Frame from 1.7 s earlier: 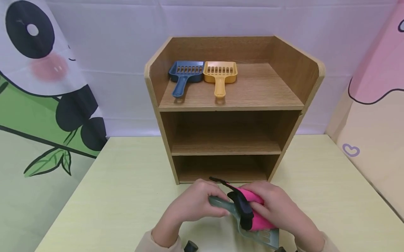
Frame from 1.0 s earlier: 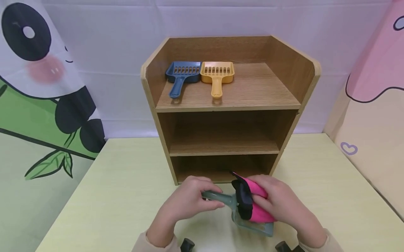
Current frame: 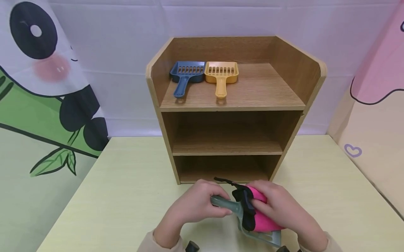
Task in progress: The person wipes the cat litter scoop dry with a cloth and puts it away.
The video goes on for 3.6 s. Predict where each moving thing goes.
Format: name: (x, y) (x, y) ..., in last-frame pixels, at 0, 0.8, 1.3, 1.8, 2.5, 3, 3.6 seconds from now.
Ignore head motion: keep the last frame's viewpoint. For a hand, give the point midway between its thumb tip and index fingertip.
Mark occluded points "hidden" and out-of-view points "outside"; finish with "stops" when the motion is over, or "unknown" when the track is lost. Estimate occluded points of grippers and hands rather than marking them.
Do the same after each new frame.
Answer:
green litter scoop: (241, 216) (239, 194) (239, 182) (244, 168) (253, 166) (254, 170) (251, 166)
pink cloth with black trim: (257, 209) (263, 197) (261, 189) (258, 187) (261, 183) (270, 178) (260, 185)
left hand: (224, 207) (216, 193) (217, 183) (224, 178) (235, 187) stops
right hand: (241, 195) (252, 177) (255, 166) (258, 163) (256, 164) (271, 160) (257, 165)

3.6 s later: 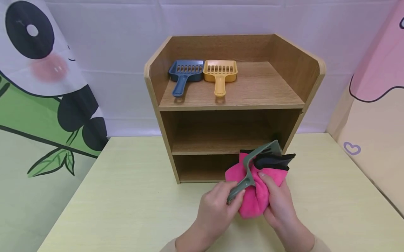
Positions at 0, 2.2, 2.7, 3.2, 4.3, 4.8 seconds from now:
green litter scoop: (251, 165) (252, 176) (248, 178) (246, 177) (236, 185) (239, 181)
pink cloth with black trim: (259, 183) hidden hidden (266, 194) (260, 179) (261, 180)
left hand: (235, 187) (221, 184) (219, 182) (219, 183) (223, 189) (219, 187)

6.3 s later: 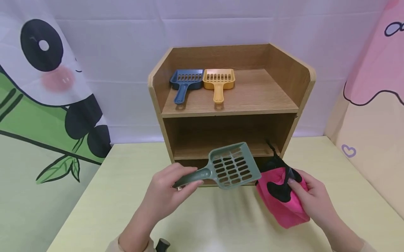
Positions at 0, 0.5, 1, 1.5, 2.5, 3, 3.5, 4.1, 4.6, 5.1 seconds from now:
green litter scoop: (224, 169) (245, 142) (250, 106) (257, 98) (256, 88) (253, 82) stops
pink cloth with black trim: (282, 193) (286, 202) (285, 205) (282, 205) (283, 210) (282, 212) (277, 215) (287, 220) (290, 220) (290, 221)
left hand: (195, 178) (208, 153) (222, 116) (253, 119) (261, 112) (257, 106) (258, 108) (213, 178) (203, 187) (202, 188)
right hand: (280, 176) (285, 184) (283, 187) (280, 186) (282, 190) (279, 193) (278, 194) (292, 191) unknown

